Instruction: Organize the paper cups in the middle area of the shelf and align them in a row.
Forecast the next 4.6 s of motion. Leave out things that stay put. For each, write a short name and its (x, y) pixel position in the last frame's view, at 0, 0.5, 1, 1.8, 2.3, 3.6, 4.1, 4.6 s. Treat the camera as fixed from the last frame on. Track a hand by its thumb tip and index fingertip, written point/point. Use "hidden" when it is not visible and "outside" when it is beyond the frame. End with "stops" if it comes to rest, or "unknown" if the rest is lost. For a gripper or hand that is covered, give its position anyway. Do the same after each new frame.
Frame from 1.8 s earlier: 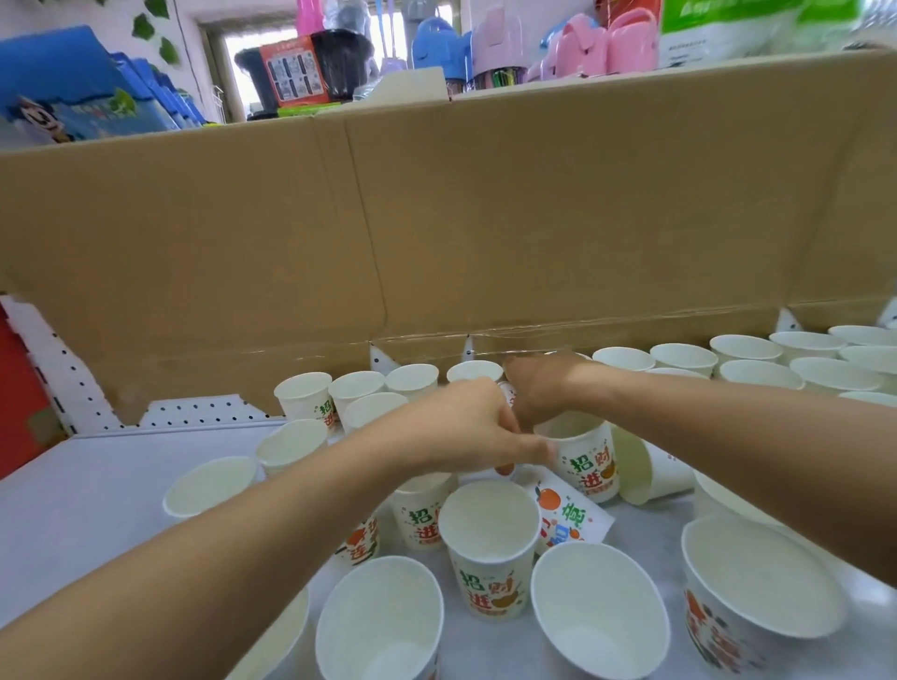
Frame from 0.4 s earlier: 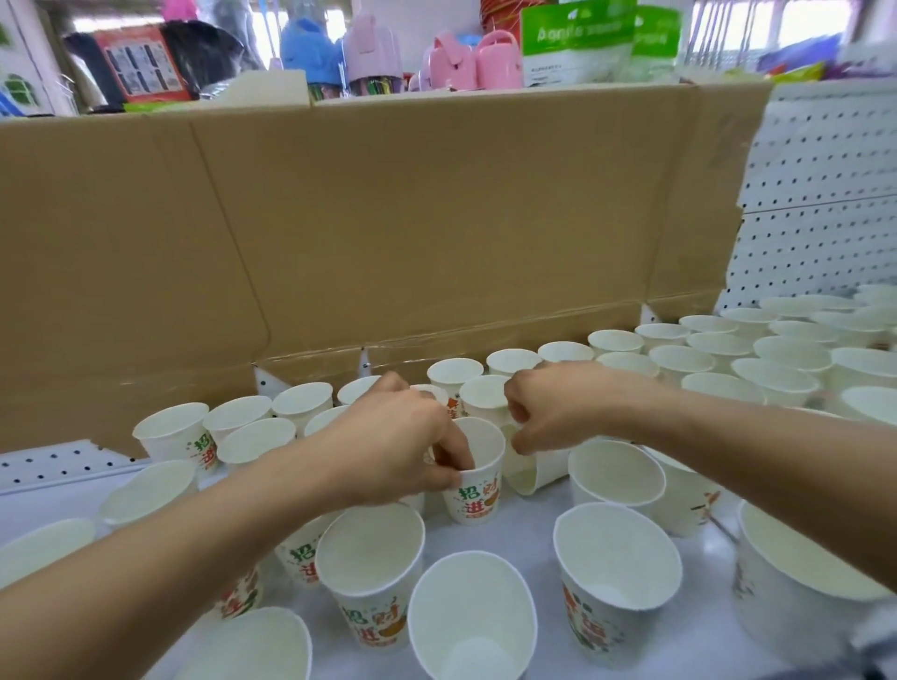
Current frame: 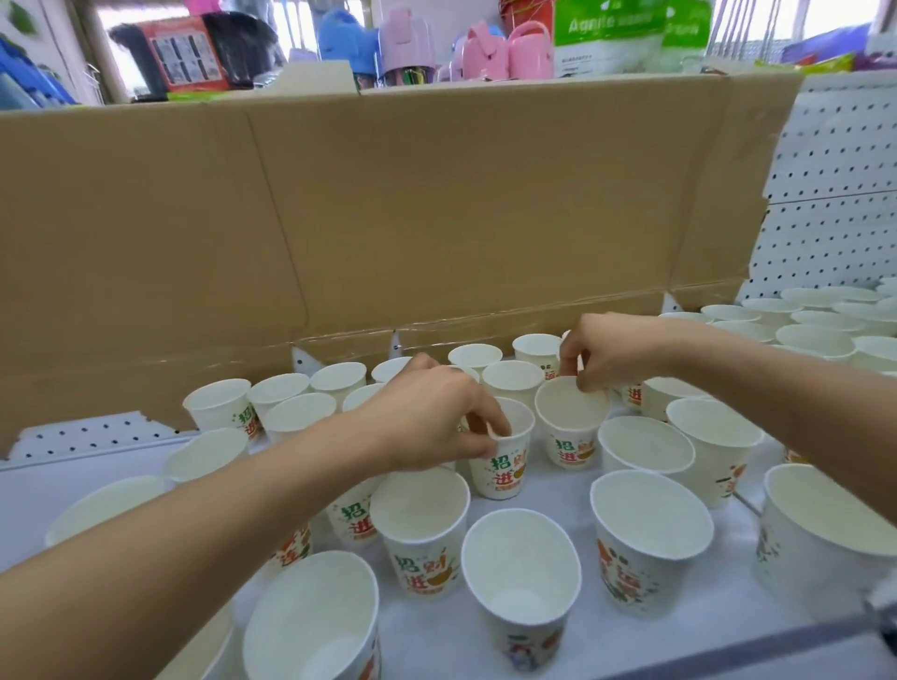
printed white paper cup: (223, 409) (223, 409) (207, 411) (153, 422) (134, 424) (62, 423) stops
printed white paper cup: (279, 394) (279, 394) (256, 406) (226, 412) (208, 415) (210, 415) (179, 410) (179, 410)
printed white paper cup: (338, 380) (338, 380) hidden hidden hidden (277, 403) (270, 407) (270, 407)
printed white paper cup: (105, 512) (105, 512) (105, 512) (105, 512) (105, 512) (105, 512) (52, 537) (6, 516)
printed white paper cup: (207, 457) (207, 457) (207, 457) (207, 457) (207, 457) (207, 457) (181, 483) (150, 480)
left hand: (503, 435)/(514, 421) (231, 386)/(254, 359) (224, 405)/(229, 398) (162, 414)/(169, 413) (171, 414)/(170, 398) (216, 389)/(234, 382) (129, 521)/(149, 453) (101, 480)/(111, 420)
right hand: (587, 380)/(572, 388) (457, 343)/(457, 350) (236, 400)/(261, 396) (227, 409)/(225, 409) (192, 403)/(196, 403) (280, 390)/(275, 383) (154, 470)/(174, 423) (148, 464)/(192, 407)

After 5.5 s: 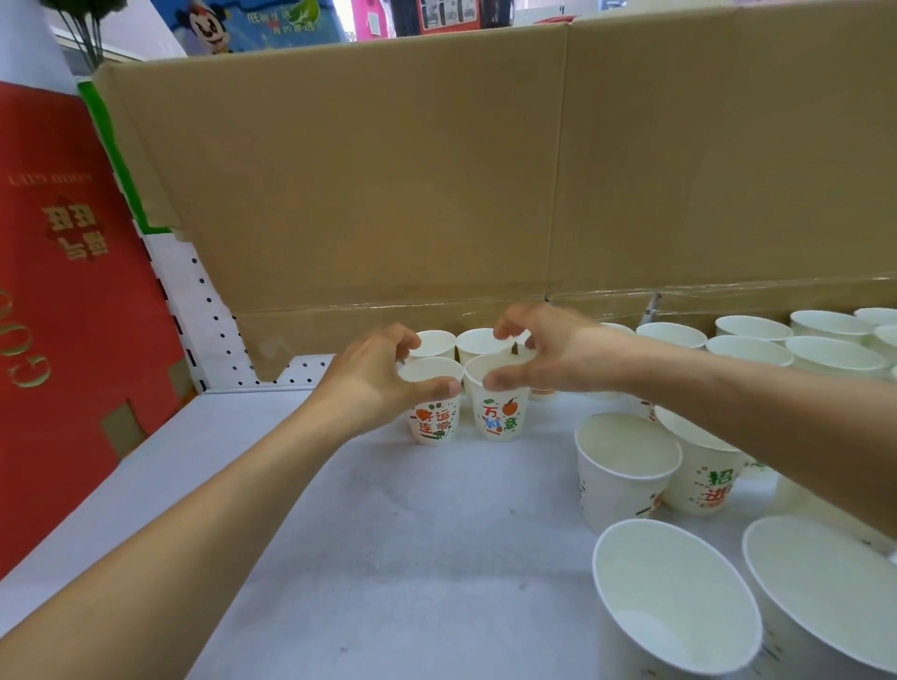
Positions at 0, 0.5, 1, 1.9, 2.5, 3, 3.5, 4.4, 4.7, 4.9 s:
printed white paper cup: (432, 401) (478, 394) (478, 394) (478, 394) (478, 394) (478, 394) (478, 394) (478, 394) (439, 397) (433, 398)
printed white paper cup: (676, 380) (676, 380) (676, 380) (676, 380) (657, 391) (577, 399) (572, 389) stops
printed white paper cup: (626, 468) (626, 468) (626, 468) (626, 468) (560, 473) (495, 448) (515, 455) stops
printed white paper cup: (704, 463) (704, 463) (704, 463) (704, 463) (704, 463) (704, 463) (707, 453) (636, 395) stops
left hand: (458, 381)/(421, 342) (538, 343)/(540, 318) (554, 352)/(551, 347) (603, 331)/(595, 334) (601, 480)/(581, 409) (520, 450)/(509, 389) (537, 377)/(522, 346) (500, 365)/(504, 342) (440, 406)/(439, 361) (438, 389)/(441, 354)
right hand: (482, 375)/(491, 335) (588, 349)/(587, 334) (625, 345)/(619, 351) (630, 326)/(623, 325) (630, 393)/(630, 345) (544, 384)/(561, 347) (672, 428)/(641, 376) (613, 378)/(624, 335) (627, 389)/(625, 342) (622, 382)/(622, 339)

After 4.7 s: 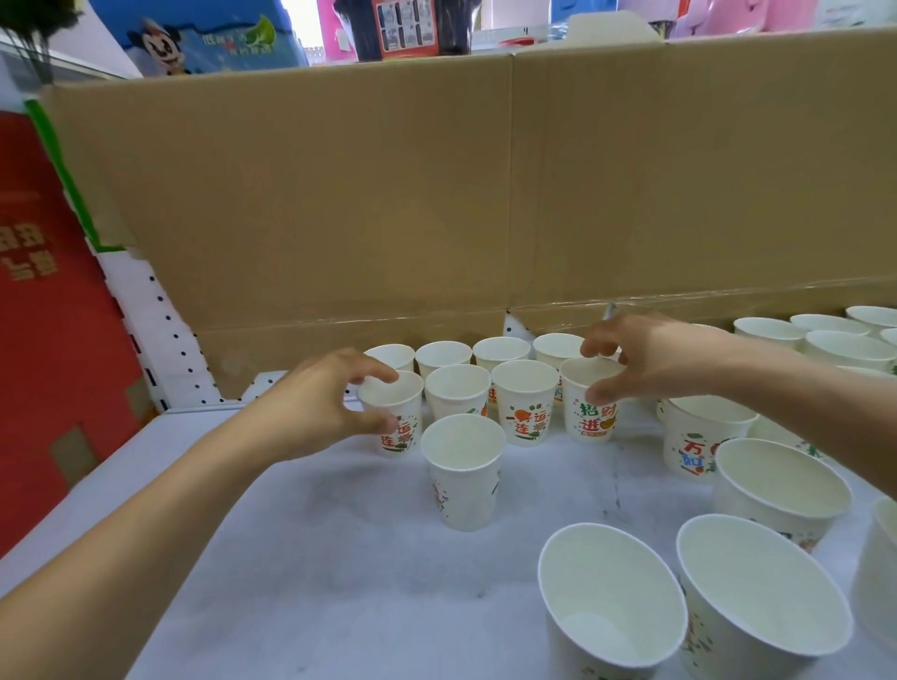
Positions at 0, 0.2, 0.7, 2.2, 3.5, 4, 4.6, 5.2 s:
printed white paper cup: (392, 412) (393, 412) (389, 389) stops
printed white paper cup: (464, 470) (464, 470) (469, 487) (372, 481) (392, 457) stops
printed white paper cup: (591, 398) (590, 397) (595, 379) stops
printed white paper cup: (611, 603) (611, 603) (611, 603) (468, 459) (469, 450) stops
printed white paper cup: (760, 599) (760, 599) (760, 599) (760, 599) (597, 514) (546, 466) (559, 456) (553, 443)
printed white paper cup: (779, 491) (779, 491) hidden hidden (725, 505) (650, 467) (643, 447) (630, 438)
left hand: (401, 419)/(400, 374) (399, 402)/(403, 367) (521, 466)/(479, 378) (396, 473)/(381, 424) (704, 543)/(649, 434) (589, 480)/(591, 395) (590, 452)/(577, 434) (760, 482)/(734, 395)
right hand: (581, 397)/(579, 352) (575, 390)/(576, 349) outside/(490, 514) (438, 463)/(456, 402) (725, 509)/(716, 503) (664, 468)/(651, 459) (664, 441)/(653, 442) (810, 388)/(775, 365)

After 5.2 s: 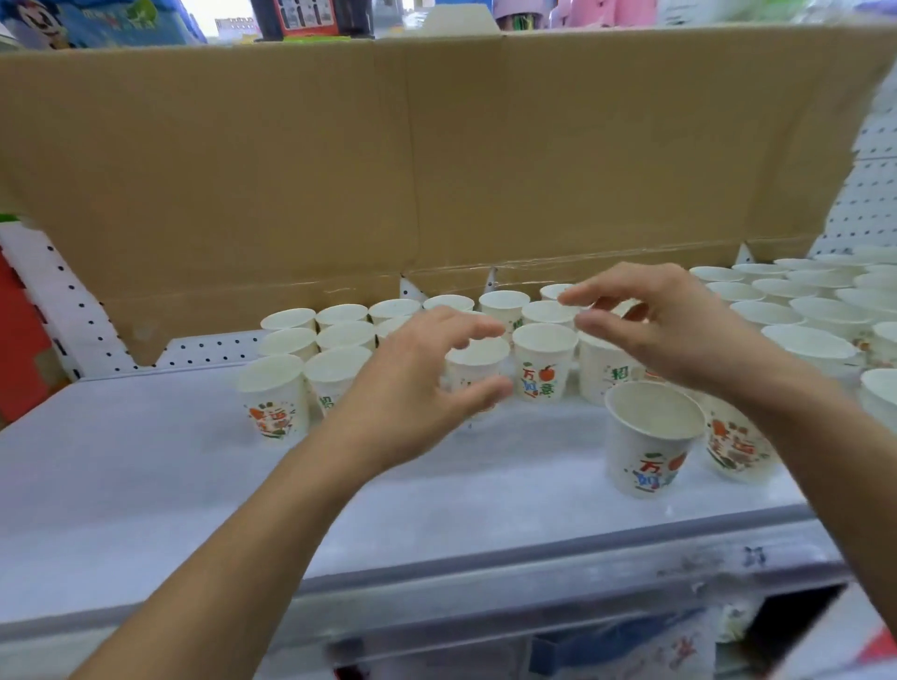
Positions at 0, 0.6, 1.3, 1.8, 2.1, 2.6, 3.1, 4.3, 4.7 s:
printed white paper cup: (652, 436) (689, 437) (262, 472) (234, 454) (239, 444) (234, 443) (244, 446) (245, 439) (245, 439)
printed white paper cup: (739, 440) (778, 426) (383, 462) (321, 448) (321, 437) (306, 439) (313, 436) (346, 426) (346, 426)
printed white paper cup: (544, 360) (544, 360) (544, 360) (544, 360) (544, 360) (544, 360) (544, 360) (547, 363) (547, 383)
left hand: (517, 378)/(513, 319) (706, 453)/(638, 358) (311, 468)/(262, 396) (278, 468)/(216, 384) (277, 456)/(222, 382) (243, 449)/(244, 426) (238, 443)/(246, 426) (555, 338)/(565, 336) (556, 348)/(570, 341)
right hand: (575, 314)/(556, 299) (712, 420)/(748, 334) (358, 464)/(375, 372) (304, 461)/(349, 358) (308, 451)/(355, 348) (317, 445)/(320, 419) (347, 429)/(338, 417) (647, 347)/(624, 328) (656, 360)/(648, 362)

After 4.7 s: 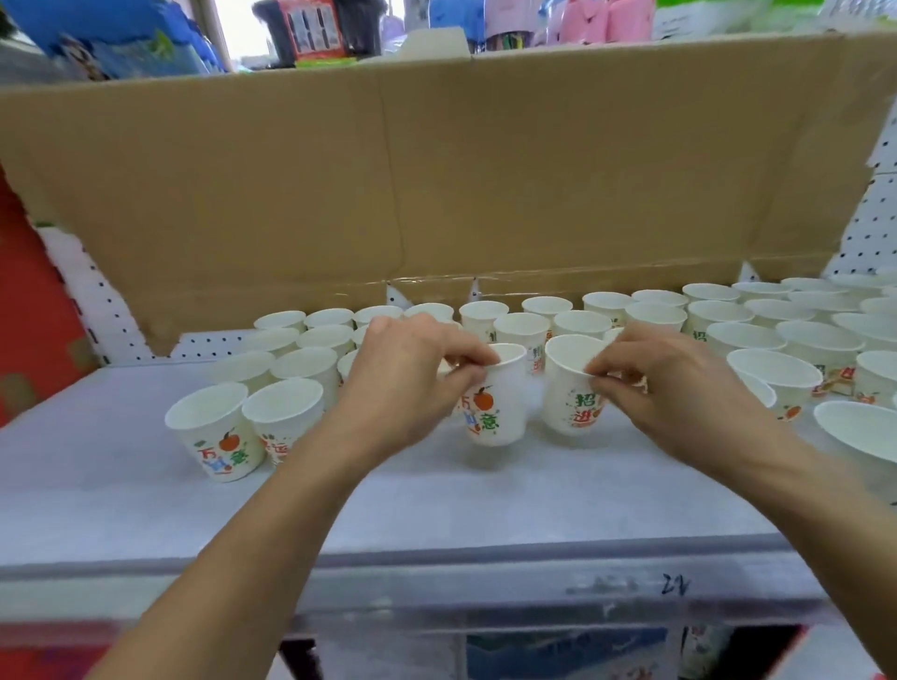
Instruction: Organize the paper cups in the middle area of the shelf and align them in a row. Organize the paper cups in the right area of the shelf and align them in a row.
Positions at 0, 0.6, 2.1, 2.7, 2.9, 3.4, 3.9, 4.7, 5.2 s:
printed white paper cup: (493, 394) (366, 434) (343, 443) stops
printed white paper cup: (575, 383) (435, 427) (426, 418) stops
printed white paper cup: (521, 336) (521, 336) (525, 340) (566, 384) stops
printed white paper cup: (484, 318) (484, 318) (484, 318) (486, 322) (486, 320) (483, 308) (508, 270) stops
printed white paper cup: (547, 308) (547, 308) (547, 308) (547, 308) (542, 317) (526, 319) stops
printed white paper cup: (582, 325) (582, 325) (582, 325) (582, 325) (582, 325) (582, 325) (582, 325) (574, 322) (525, 300)
left hand: (484, 361)/(499, 355) (366, 417)/(373, 413) (466, 330)/(476, 334) (514, 302)/(501, 307) (504, 312)/(501, 309) (481, 311)/(483, 309) (567, 303)/(568, 297) (602, 309)/(593, 306) (620, 274)/(610, 285)
right hand: (594, 378)/(587, 379) (435, 415)/(419, 407) (533, 329)/(504, 321) (540, 337)/(542, 337) (534, 304)/(551, 308) (542, 312)/(539, 317) (616, 281)/(611, 288) (641, 299)/(631, 306) (620, 298)/(615, 293)

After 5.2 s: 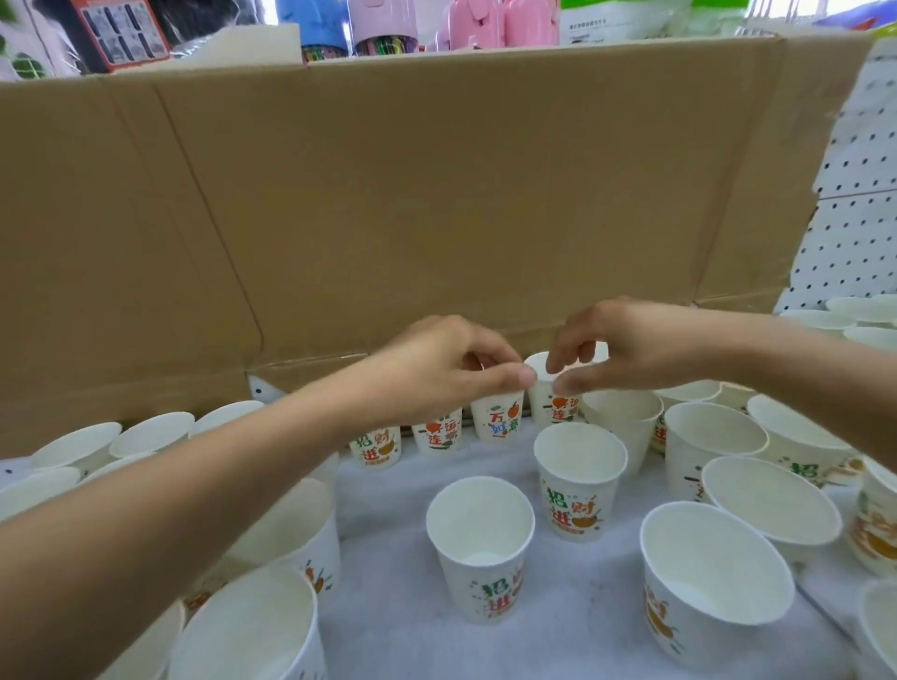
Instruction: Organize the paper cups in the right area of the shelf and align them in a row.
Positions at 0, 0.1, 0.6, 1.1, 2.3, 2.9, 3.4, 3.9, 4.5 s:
printed white paper cup: (579, 478) (579, 478) (501, 474) (456, 463) (445, 467) stops
printed white paper cup: (481, 547) (481, 547) (396, 476) (374, 481) (362, 482) (369, 491) (376, 501) stops
printed white paper cup: (622, 425) (622, 425) (622, 425) (622, 425) (622, 425) (622, 432) (520, 456) (516, 460) (516, 444)
printed white paper cup: hidden hidden hidden hidden hidden (677, 399) (620, 447) (588, 440) (589, 442)
left hand: (545, 373)/(534, 377) (536, 464)/(525, 427) (419, 476)/(408, 398) (397, 475)/(384, 400) (381, 474)/(375, 452) (600, 411)/(616, 415) (532, 444)/(535, 430) (561, 431)/(548, 420) (432, 417)/(427, 417)
right hand: (551, 389)/(545, 375) (567, 448)/(538, 400) (495, 490)/(477, 422) (441, 474)/(442, 415) (434, 431)/(448, 381) (668, 386)/(684, 388) (617, 400)/(631, 415) (585, 434)/(582, 428) (527, 420)/(513, 402)

